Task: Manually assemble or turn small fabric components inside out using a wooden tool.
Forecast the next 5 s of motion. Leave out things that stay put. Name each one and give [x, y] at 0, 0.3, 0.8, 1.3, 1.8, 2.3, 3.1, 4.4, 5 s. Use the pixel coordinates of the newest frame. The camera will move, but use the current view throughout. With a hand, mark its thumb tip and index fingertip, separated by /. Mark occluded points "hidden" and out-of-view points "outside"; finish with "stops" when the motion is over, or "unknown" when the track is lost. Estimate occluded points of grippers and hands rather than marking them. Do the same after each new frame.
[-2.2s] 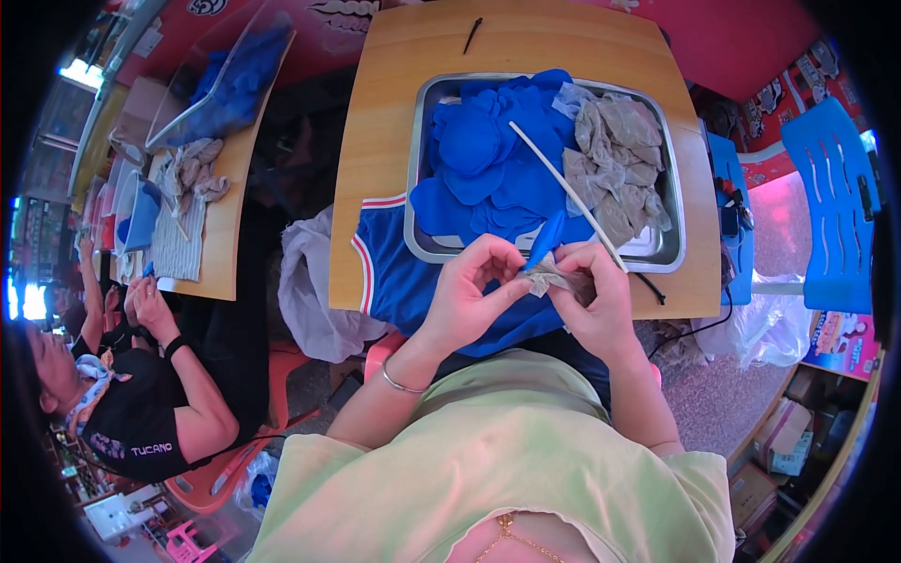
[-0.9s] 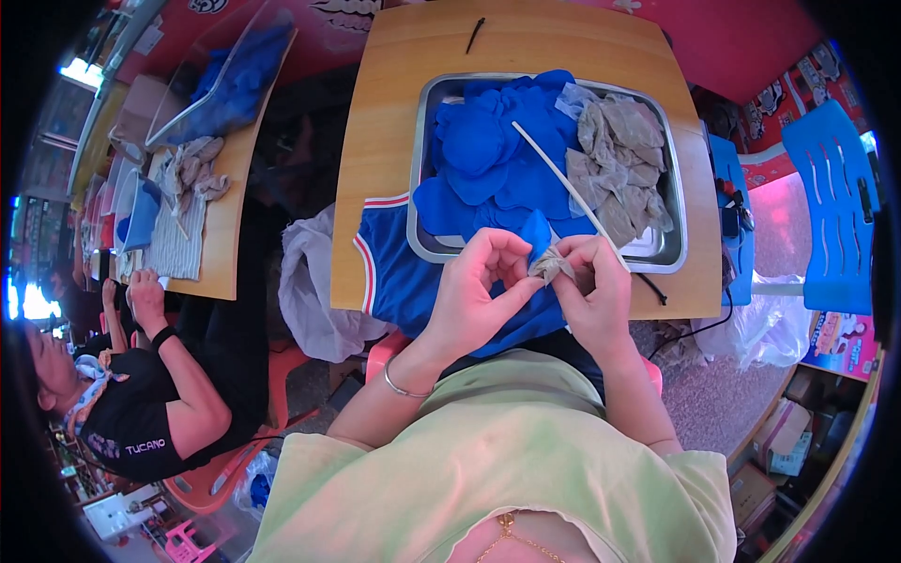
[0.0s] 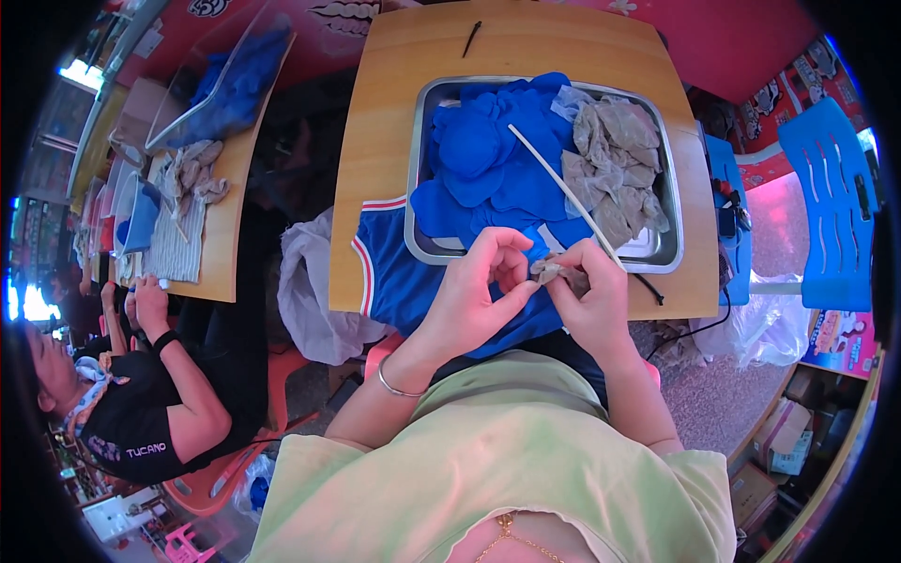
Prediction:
blue fabric piece with beige lining: [545, 266] [536, 264] [534, 259] [536, 258] [539, 254] [541, 259] [534, 249] [531, 263] [531, 260]
left hand: [537, 283]/[531, 245] [528, 279]/[519, 242] [533, 286]/[521, 238] [539, 292]/[521, 246] [535, 287]/[520, 236] [540, 288]/[532, 244] [532, 283]/[523, 247] [546, 296]/[536, 233] [516, 246]/[507, 241]
right hand: [549, 276]/[561, 264] [548, 272]/[559, 269] [547, 271]/[563, 268] [544, 266]/[566, 263] [542, 268]/[555, 240] [546, 265]/[563, 256] [548, 267]/[553, 262] [543, 275]/[564, 260] [548, 277]/[566, 264]

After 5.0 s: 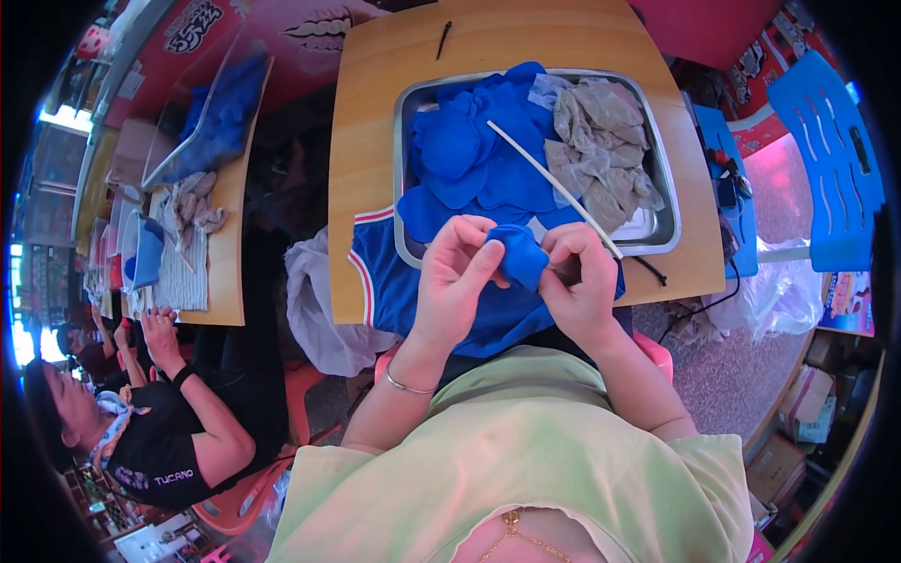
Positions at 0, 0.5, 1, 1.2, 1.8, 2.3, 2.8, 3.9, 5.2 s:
blue fabric piece with beige lining: [521, 256] [524, 258] [514, 264] [514, 265] [510, 261] [518, 262] [518, 301] [525, 310] [527, 289]
left hand: [503, 244]/[494, 240] [538, 282]/[511, 232] [536, 287]/[510, 235] [539, 291]/[514, 243] [525, 274]/[518, 247] [535, 282]/[526, 261] [500, 266]/[515, 256] [504, 262]/[537, 271] [507, 300]/[504, 294]
right hand: [542, 271]/[557, 256] [540, 269]/[558, 260] [529, 273]/[542, 251] [524, 272]/[538, 244] [527, 278]/[530, 237] [529, 275]/[536, 231] [552, 335]/[532, 270] [564, 324]/[541, 321] [547, 283]/[545, 265]

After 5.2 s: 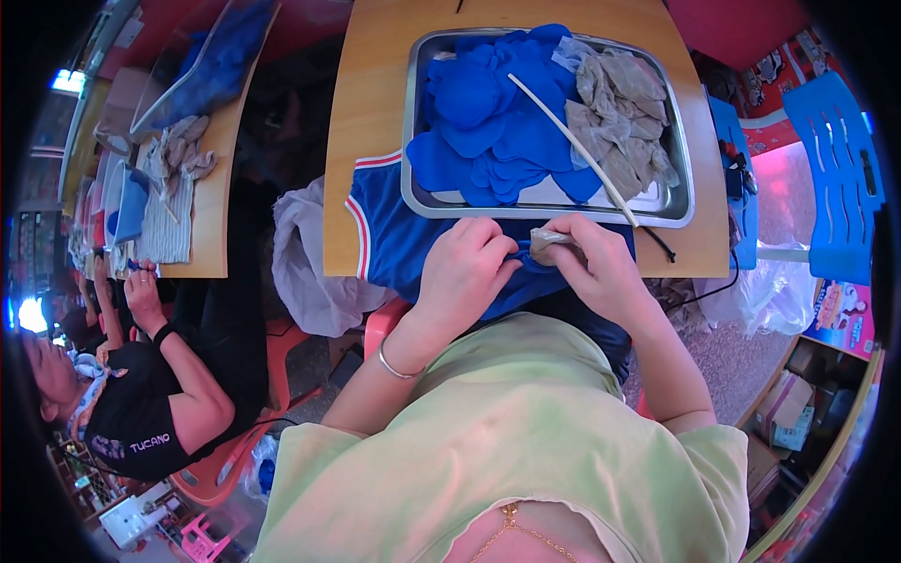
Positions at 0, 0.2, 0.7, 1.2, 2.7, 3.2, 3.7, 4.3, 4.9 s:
right hand: [560, 242]/[559, 223] [549, 253]/[552, 237] [558, 262]/[553, 250] [549, 265]/[552, 251] [557, 261]/[562, 242] [551, 267]/[550, 248] [546, 262]/[552, 249] [549, 265]/[547, 250] [544, 254]/[549, 249]

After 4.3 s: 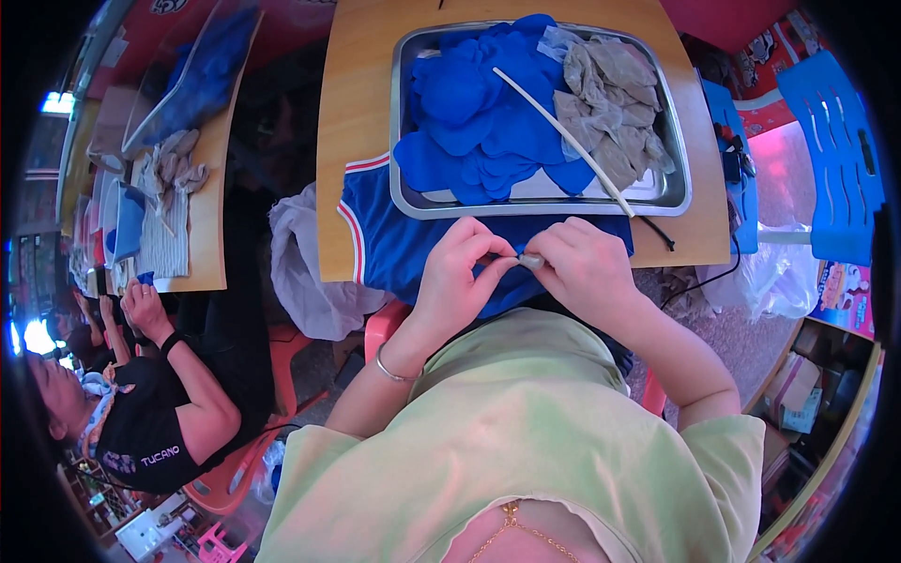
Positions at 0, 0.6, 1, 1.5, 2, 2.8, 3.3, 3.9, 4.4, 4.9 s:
blue fabric piece with beige lining: [527, 260] [521, 253] [517, 258] [527, 254] [520, 255] [521, 256] [512, 261] [550, 240] [714, 278] [527, 197]
left hand: [513, 259]/[510, 251] [516, 254]/[511, 248] [513, 259]/[508, 252] [515, 274]/[520, 254] [509, 273]/[509, 257] [506, 271]/[504, 261] [505, 269]/[502, 257] [531, 256]/[522, 241] [436, 179]/[557, 165] [430, 164]/[549, 140]
right hand: [545, 260]/[542, 246] [540, 250]/[544, 244] [536, 261]/[540, 251] [541, 273]/[544, 249] [547, 265]/[550, 244] [549, 252]/[554, 244] [529, 271]/[541, 260] [553, 248]/[563, 230] [665, 237]/[661, 215] [546, 185]/[546, 142]

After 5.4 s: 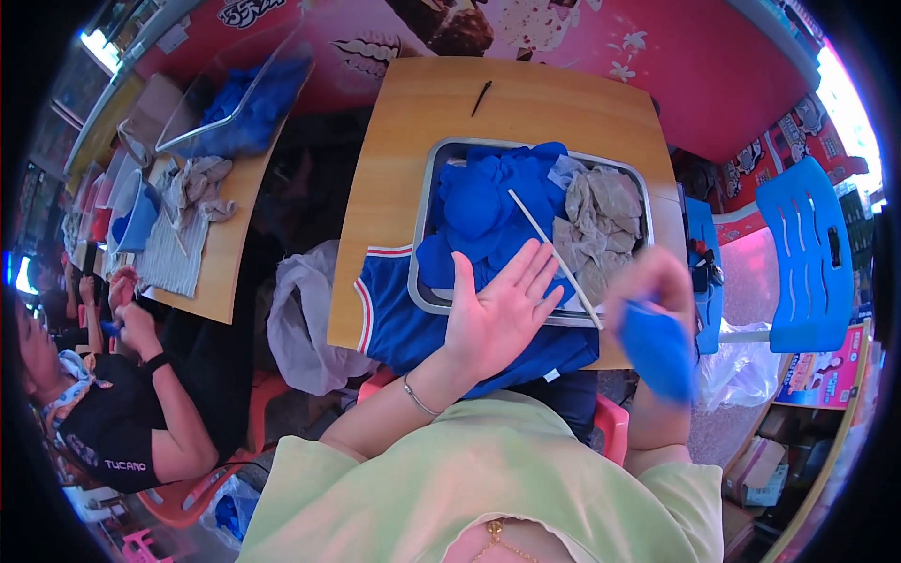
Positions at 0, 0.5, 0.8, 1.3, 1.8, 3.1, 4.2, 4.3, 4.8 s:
blue fabric piece with beige lining: [656, 349] [611, 361] [553, 273] [602, 333] [563, 273] [521, 289] [476, 276] [480, 274] [485, 269]
thin wooden stick: [556, 256] [556, 256] [556, 256] [556, 256] [556, 256] [556, 256] [539, 286] [536, 289] [530, 293]
left hand: [455, 248]/[546, 237] [455, 244]/[551, 240] [450, 245]/[562, 243] [455, 251]/[553, 256] [481, 252]/[554, 255] [513, 273]/[515, 261] [449, 234]/[484, 217] stops
right hand: [617, 287]/[620, 263] [613, 320]/[619, 289] [551, 286]/[555, 246] [605, 282]/[616, 273] [586, 247]/[583, 234] [554, 296]/[568, 282] [583, 317]/[579, 302] [573, 320]/[569, 303] [561, 318]/[558, 303]

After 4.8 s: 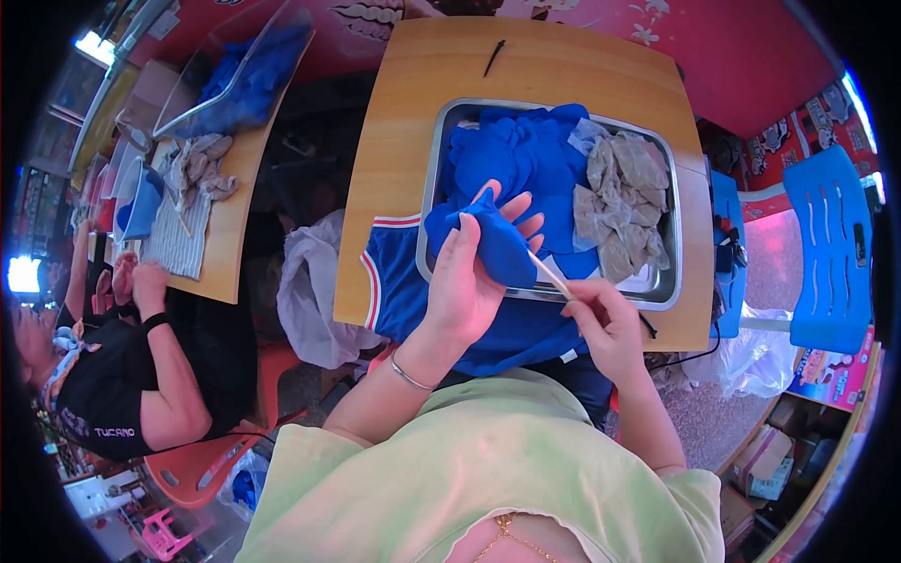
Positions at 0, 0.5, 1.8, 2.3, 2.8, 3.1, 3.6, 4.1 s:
blue fabric piece with beige lining: [500, 243] [492, 238] [481, 238] [484, 240] [479, 242] [497, 252] [489, 250] [498, 252]
thin wooden stick: [549, 274] [544, 271] [526, 279] [520, 289] [531, 281] [546, 277] [544, 275] [545, 284]
left hand: [465, 207]/[498, 180] [483, 216]/[478, 180] [468, 209]/[464, 209] [472, 215]/[477, 214] [457, 209]/[476, 194] [469, 217]/[499, 196] [467, 214]/[492, 193] [489, 220]/[504, 198]
right hand: [582, 298]/[579, 281] [577, 294]/[572, 279] [543, 308]/[539, 297] [538, 317]/[528, 305] [563, 313]/[556, 298] [576, 304]/[571, 286] [582, 303]/[575, 285] [572, 312]/[567, 299]

